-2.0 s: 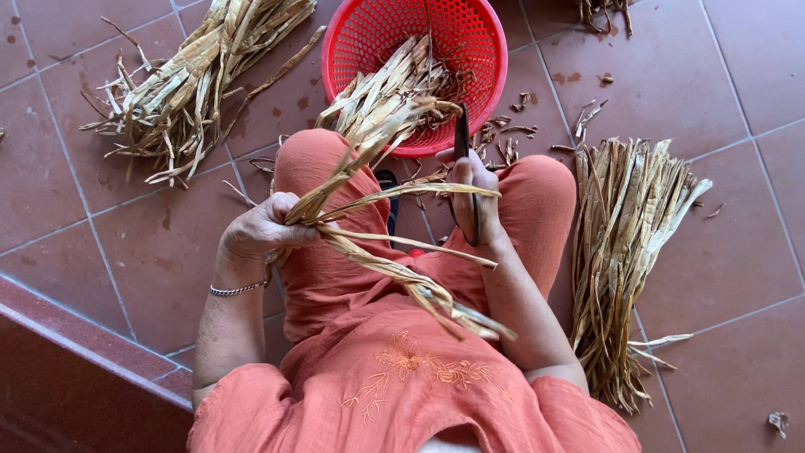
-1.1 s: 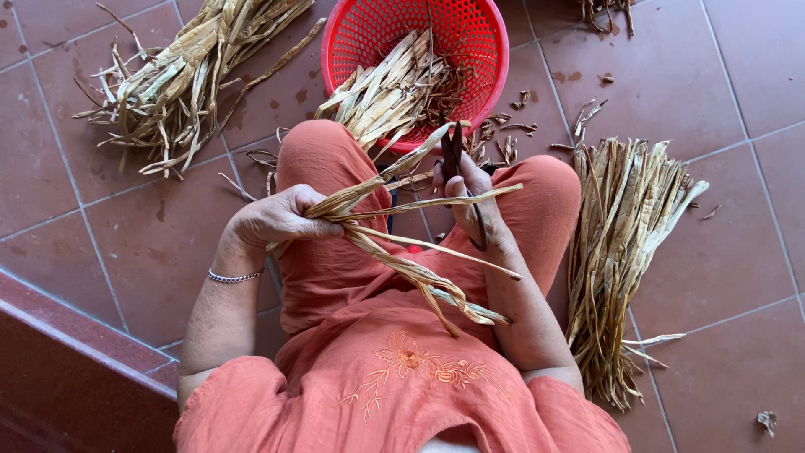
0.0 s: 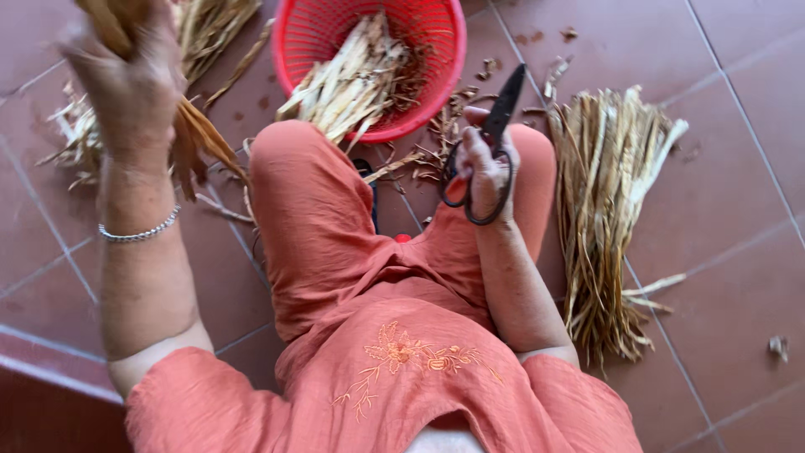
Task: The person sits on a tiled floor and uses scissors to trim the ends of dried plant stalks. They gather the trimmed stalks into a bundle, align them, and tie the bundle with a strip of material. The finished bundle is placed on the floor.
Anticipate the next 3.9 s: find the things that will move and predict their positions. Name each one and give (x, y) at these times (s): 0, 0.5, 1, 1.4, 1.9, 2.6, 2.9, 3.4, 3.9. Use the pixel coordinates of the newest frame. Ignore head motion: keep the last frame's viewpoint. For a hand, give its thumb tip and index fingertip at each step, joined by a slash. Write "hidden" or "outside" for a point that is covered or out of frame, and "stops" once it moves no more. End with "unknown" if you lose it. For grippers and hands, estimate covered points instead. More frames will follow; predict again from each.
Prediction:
black metal scissors: (488, 145) (661, 127) (551, 304) (496, 284) (483, 278) (500, 238) (515, 242) stops
small handful of dried stalks: (170, 101) (525, 32) (560, 189) (577, 264) hidden hidden hidden hidden hidden
large bundle of trimmed dried stalks: (604, 208) (604, 208) (604, 208) (604, 208) (604, 208) (604, 208) (604, 208) (599, 181) (563, 191)
left hand: (171, 5)/(179, 44) outside unknown
right hand: (467, 131)/(469, 112) (556, 116)/(607, 88) (527, 284)/(539, 282) (473, 271)/(483, 268) (457, 271)/(477, 266) (481, 249)/(496, 245) (578, 199)/(636, 209) (626, 148)/(638, 182) (570, 173)/(557, 174)

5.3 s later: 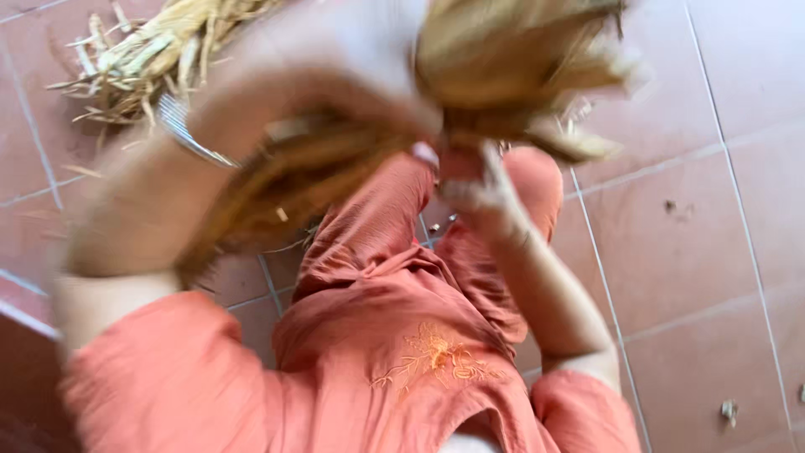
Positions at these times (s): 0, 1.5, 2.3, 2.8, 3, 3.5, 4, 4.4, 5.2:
large bundle of trimmed dried stalks: (390, 126) (363, 182) (371, 178) (373, 176) (367, 175) (375, 173) (387, 176) (384, 183) (365, 167)
dried stalk tying strip: hidden hidden hidden (777, 279) (575, 252) (499, 197) hidden hidden (504, 207)
left hand: (410, 154)/(429, 42) (436, 204)/(453, 118) (443, 208)/(454, 112) (435, 215)/(440, 121) (423, 206)/(441, 127) (419, 171)/(433, 119) (418, 184)/(440, 136) (424, 186)/(460, 140) (408, 172)/(436, 119)
right hand: (444, 174)/(446, 136) (528, 241)/(567, 187) unknown

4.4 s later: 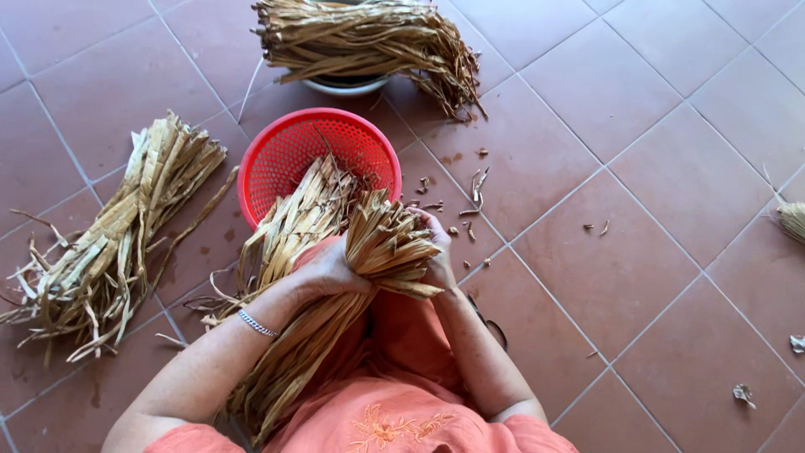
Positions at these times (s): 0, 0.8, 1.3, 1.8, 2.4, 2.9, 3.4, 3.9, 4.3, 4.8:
large bundle of trimmed dried stalks: (333, 302) (311, 295) (313, 298) (333, 297) (335, 290) (344, 295) (313, 287) (315, 280) (315, 289) (314, 288)
dried stalk tying strip: hidden (451, 282) (460, 299) (458, 287) (459, 278) (444, 294) (422, 315) (391, 345) (395, 276) (394, 256)
left hand: (372, 291)/(389, 240) (351, 286)/(361, 232) (353, 279)/(363, 225) (372, 279)/(380, 235) (378, 268)/(387, 236) (382, 267)/(384, 219) (385, 272)/(370, 218) (401, 262)/(391, 221) (415, 299)/(399, 236) (414, 295)/(393, 241)
right hand: (413, 223)/(408, 209) (354, 234)/(349, 214) (362, 246)/(359, 217) (382, 240)/(386, 217) (400, 224)/(394, 208) (417, 252)/(417, 244) (421, 326)/(410, 310) (385, 284)/(369, 271) (398, 224)/(392, 219) (400, 218)/(398, 215)

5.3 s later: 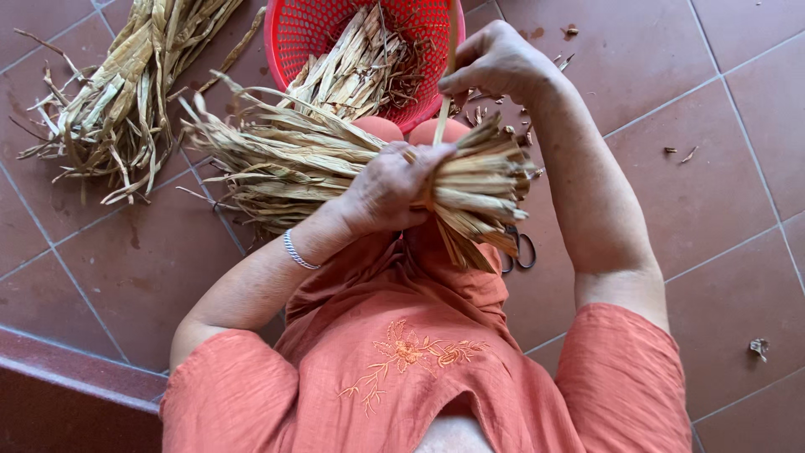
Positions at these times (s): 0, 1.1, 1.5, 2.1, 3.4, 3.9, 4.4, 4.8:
large bundle of trimmed dried stalks: (352, 170) (358, 153) (359, 165) (356, 165) (354, 158) (361, 166) (347, 158) (349, 156)
dried stalk tying strip: (444, 111) (432, 122) (432, 117) (432, 106) (443, 107) (435, 119) stops
left hand: (433, 213)/(450, 140) (441, 160)/(426, 75) (424, 124)/(432, 71) (405, 95)/(398, 36) (430, 112)/(440, 101) (413, 135)/(426, 119) (415, 122)/(424, 114) (423, 125)/(417, 114)
right hand: (451, 89)/(449, 85) (452, 145)/(448, 134) (451, 129)/(462, 126) (446, 125)/(445, 112) (444, 136)/(468, 138) (432, 140)/(456, 141) (426, 141)/(450, 139) (421, 132)/(445, 139)

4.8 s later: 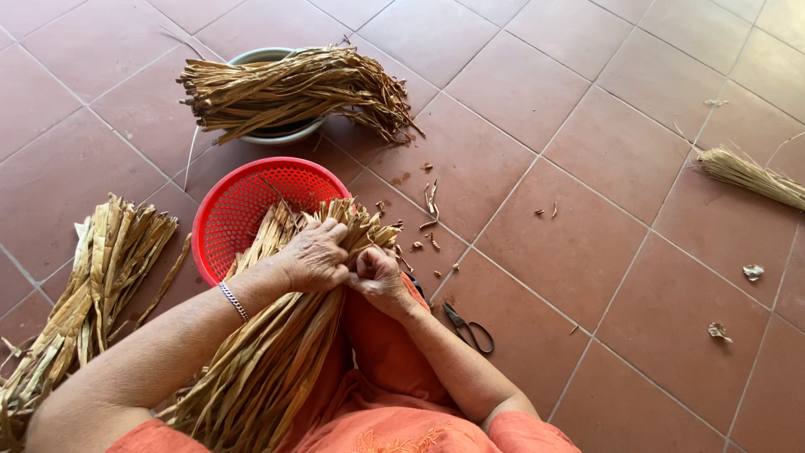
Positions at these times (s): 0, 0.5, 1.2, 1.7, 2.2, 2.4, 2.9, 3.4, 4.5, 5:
large bundle of trimmed dried stalks: (289, 321) (293, 327) (317, 252) (355, 232) (340, 280) (335, 283) (297, 289) (321, 305) (317, 292) (324, 297)
dried stalk tying strip: (350, 258) (334, 267) (341, 183) (412, 106) (428, 154) (435, 156) (427, 173) (438, 202) (409, 192) (429, 217)
left hand: (343, 270)/(337, 263) (333, 322)/(301, 271) (344, 252)/(313, 211) (315, 313)/(290, 234) (352, 314)/(284, 275) (343, 305)/(292, 268) (297, 315)/(278, 270) (321, 339)/(312, 285) (315, 328)/(304, 283) (316, 326)/(314, 281)
right hand: (345, 276)/(366, 273) (351, 276)/(356, 277) (329, 303)/(322, 257) (379, 219)/(362, 199) (367, 242)/(356, 230) (368, 244)/(357, 231) (447, 227)/(409, 202) (442, 238)/(420, 228) (340, 324)/(336, 322) (405, 349)/(403, 340)

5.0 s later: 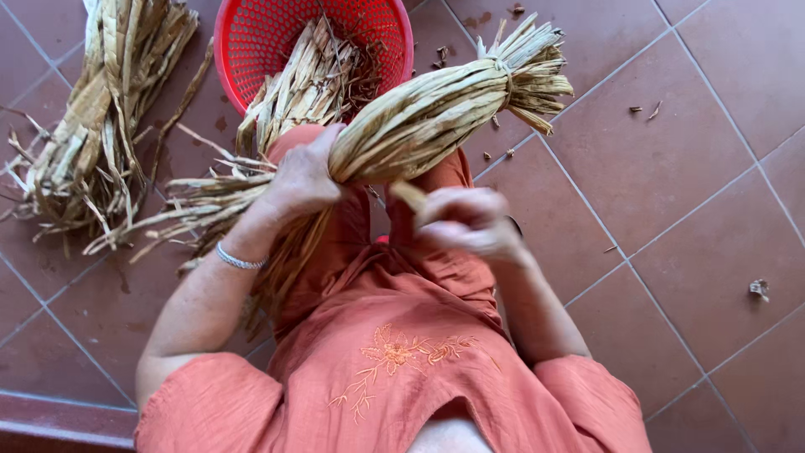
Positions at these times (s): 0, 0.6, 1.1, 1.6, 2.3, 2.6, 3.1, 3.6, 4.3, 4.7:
large bundle of trimmed dried stalks: (358, 151) (300, 125) (301, 92) (307, 85) (357, 103) (367, 114) (374, 118) (391, 122) (409, 120) (422, 163)
dried stalk tying strip: (504, 81) outside (430, 37) (430, 32) (467, 46) (473, 51) (480, 56) (494, 56) (511, 61) (569, 93)
dried stalk tying strip: (410, 196) (384, 175) (397, 169) (394, 165) (306, 106) (265, 117) (279, 124) (293, 116) (326, 143) (383, 159)
left hand: (345, 180)/(350, 129) (297, 188)/(305, 147) (252, 172)/(274, 146) (268, 156)/(287, 132) (281, 129)/(301, 112) (280, 122)/(303, 107) (281, 99)/(258, 60) (295, 101)/(289, 100) (349, 116)/(347, 107) (375, 156)/(375, 145)
right hand: (437, 229)/(438, 219) (364, 187)/(359, 182) (315, 153)/(314, 145) (316, 158)/(309, 145) (320, 182)/(314, 167) (316, 158)/(311, 139) (318, 165)/(326, 146) (332, 150)/(336, 140) (336, 138)/(349, 131) (401, 173)/(404, 164)

